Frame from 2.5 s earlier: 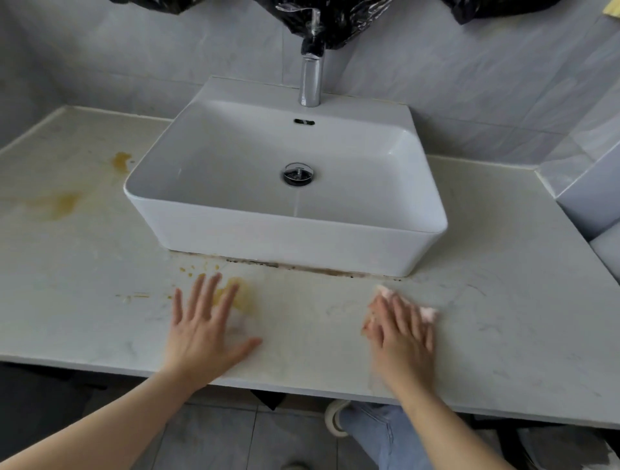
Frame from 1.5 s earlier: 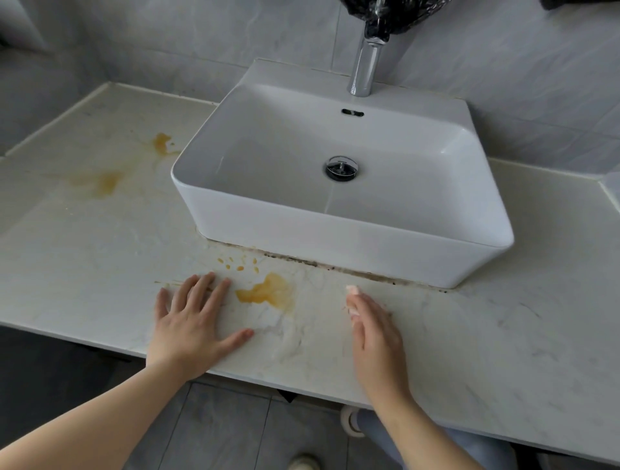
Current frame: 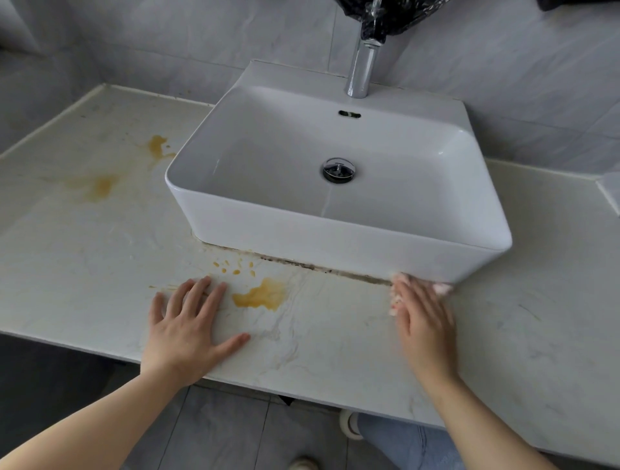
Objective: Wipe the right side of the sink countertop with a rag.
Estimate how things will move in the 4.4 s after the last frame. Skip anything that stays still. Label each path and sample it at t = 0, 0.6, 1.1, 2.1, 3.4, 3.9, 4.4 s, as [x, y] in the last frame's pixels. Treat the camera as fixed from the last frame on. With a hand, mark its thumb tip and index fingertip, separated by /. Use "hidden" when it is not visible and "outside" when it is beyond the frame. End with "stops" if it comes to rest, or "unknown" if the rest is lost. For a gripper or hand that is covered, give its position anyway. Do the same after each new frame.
small pale pink rag: [415, 294] [422, 303] [408, 300] [382, 303] [332, 288] [302, 286] [292, 282]
left hand: [247, 326]/[221, 288] [247, 327]/[220, 285] [246, 328]/[221, 282] [244, 324]/[221, 292] [191, 301]/[186, 266] [160, 301]/[181, 240] [166, 303]/[183, 243]
right hand: [402, 302]/[397, 282] [396, 310]/[406, 289] [380, 310]/[390, 287] [342, 320]/[352, 294] [304, 300]/[319, 280] [280, 286]/[308, 263] [275, 289]/[276, 264]

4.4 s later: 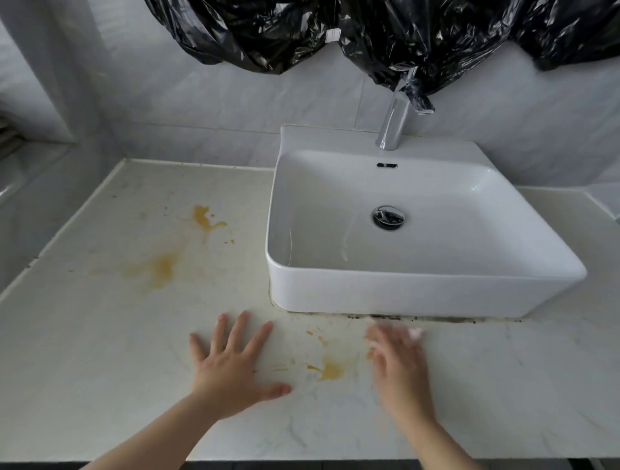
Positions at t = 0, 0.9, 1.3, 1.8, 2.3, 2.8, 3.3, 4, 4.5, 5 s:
small pale pink rag: [392, 337] [371, 324] [340, 328] [353, 356] [389, 349] [455, 339] [455, 354] [293, 357] [267, 331] [274, 331]
left hand: [291, 388]/[270, 316] [281, 395]/[252, 316] [278, 401]/[251, 318] [269, 400]/[249, 329] [269, 392]/[250, 337] [266, 386]/[251, 331] [260, 388]/[244, 348] [214, 390]/[199, 352] [204, 393]/[194, 343] [203, 391]/[195, 345]
right hand: [376, 348]/[369, 322] [366, 342]/[358, 318] [335, 353]/[329, 324] [342, 391]/[330, 353] [385, 365]/[380, 331] [438, 348]/[438, 317] [422, 362]/[425, 333] [284, 392]/[277, 356] [253, 352]/[253, 322] [257, 359]/[256, 328]

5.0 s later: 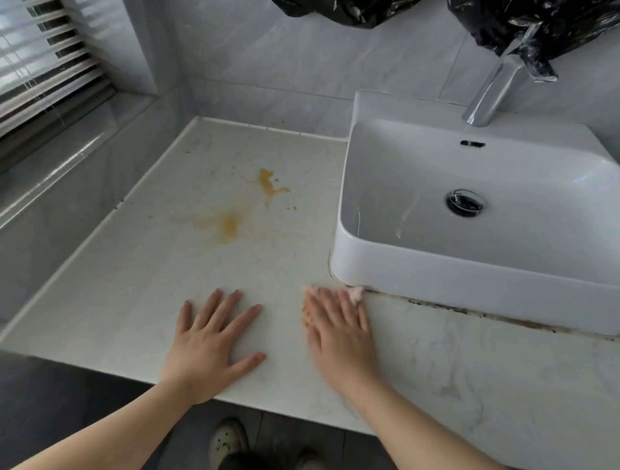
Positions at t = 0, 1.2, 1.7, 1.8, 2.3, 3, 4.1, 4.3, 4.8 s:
small pale pink rag: [332, 302] [207, 320] [134, 300] [141, 284] [230, 275] [185, 295] [167, 285] [310, 261] [310, 247]
left hand: [261, 346]/[255, 303] [59, 335]/[75, 278] [63, 335]/[73, 277] [73, 330]/[72, 275] [102, 326]/[98, 312] [103, 293]/[101, 249] [112, 296]/[109, 264] [111, 291]/[109, 265] [124, 270]/[126, 251]
right hand: [314, 327]/[314, 297] [174, 338]/[193, 312] [109, 324]/[120, 299] [118, 306]/[125, 284] [212, 293]/[225, 272] [160, 323]/[168, 294] [169, 301]/[173, 277] [283, 265]/[297, 249] [288, 249]/[312, 235]

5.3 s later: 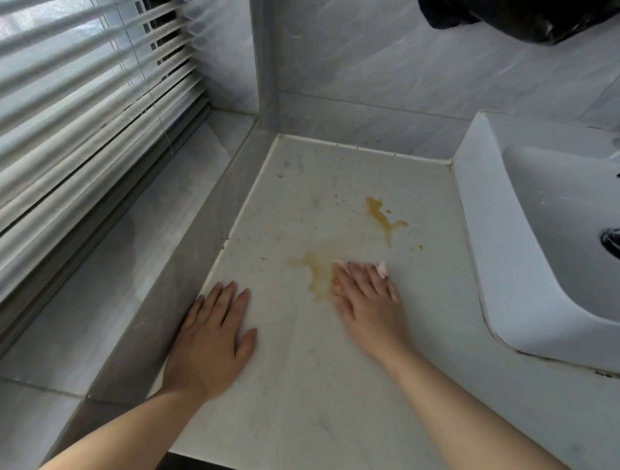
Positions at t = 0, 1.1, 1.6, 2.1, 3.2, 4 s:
small pale pink rag: [358, 276] [337, 285] [448, 298] [450, 296] [237, 261] [277, 206]
left hand: [252, 326]/[240, 298] [251, 329]/[243, 300] [252, 328]/[242, 300] [251, 329]/[242, 307] [240, 327]/[224, 309] [241, 326]/[232, 304]
right hand: [350, 291]/[352, 268] [327, 311]/[318, 284] [412, 313]/[414, 289] [424, 304]/[430, 285] [227, 276]/[222, 261] [268, 203]/[268, 198]

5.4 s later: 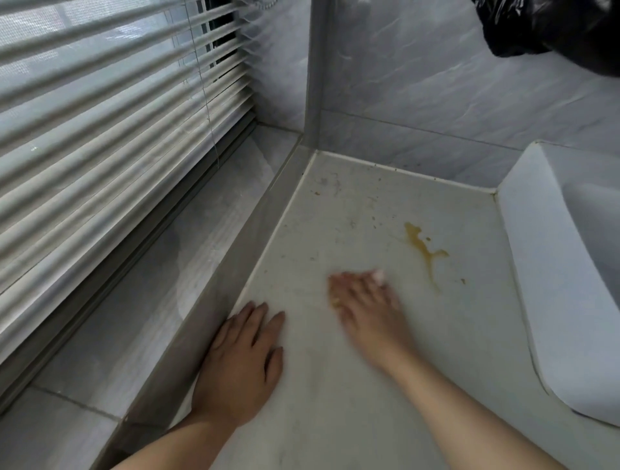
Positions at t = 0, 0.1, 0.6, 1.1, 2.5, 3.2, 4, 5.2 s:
small pale pink rag: [355, 287] [432, 294] [413, 317] [417, 283] [345, 250] [410, 255] [486, 262] [353, 182]
left hand: [279, 344]/[278, 322] [281, 341]/[280, 323] [307, 302]/[295, 281] [326, 283]/[296, 248] [311, 279]/[294, 245] [313, 280]/[299, 252] [333, 248]/[315, 219] [328, 253]/[307, 237]
right hand: [358, 304]/[354, 283] [402, 304]/[403, 284] [404, 338]/[400, 307] [408, 302]/[403, 278] [332, 262]/[323, 245] [387, 265]/[383, 244] [461, 265]/[468, 248] [341, 185]/[343, 172]

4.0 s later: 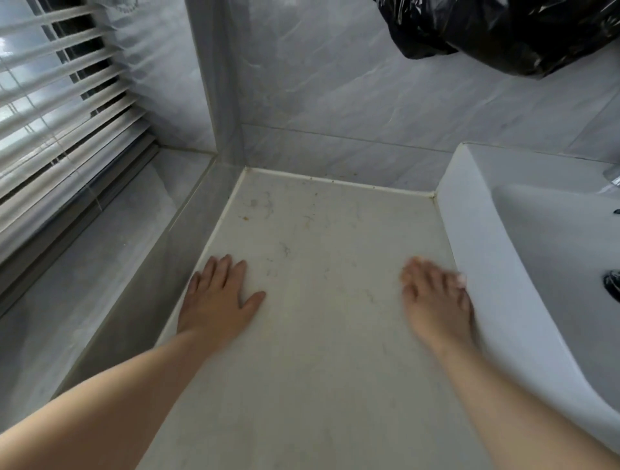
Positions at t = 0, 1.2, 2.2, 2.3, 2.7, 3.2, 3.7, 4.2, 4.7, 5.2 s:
small pale pink rag: [431, 276] [288, 201] [287, 181] [325, 186] [315, 194] [418, 218] [381, 237] [311, 154] [376, 174] [338, 187]
left hand: [262, 285]/[242, 252] [260, 290]/[238, 271] [262, 293]/[233, 271] [262, 293]/[232, 271] [262, 294]/[232, 273] [264, 291]/[239, 269] [265, 263]/[252, 256] [273, 257]/[257, 238] [272, 260]/[256, 245] [274, 255]/[258, 232]
right hand: [406, 283]/[412, 262] [274, 206]/[276, 190] [279, 184]/[285, 178] [311, 184]/[318, 181] [305, 200]/[305, 191] [399, 222]/[407, 209] [375, 252]/[363, 240] [308, 162]/[301, 156] [370, 191]/[359, 182] [338, 198]/[330, 183]

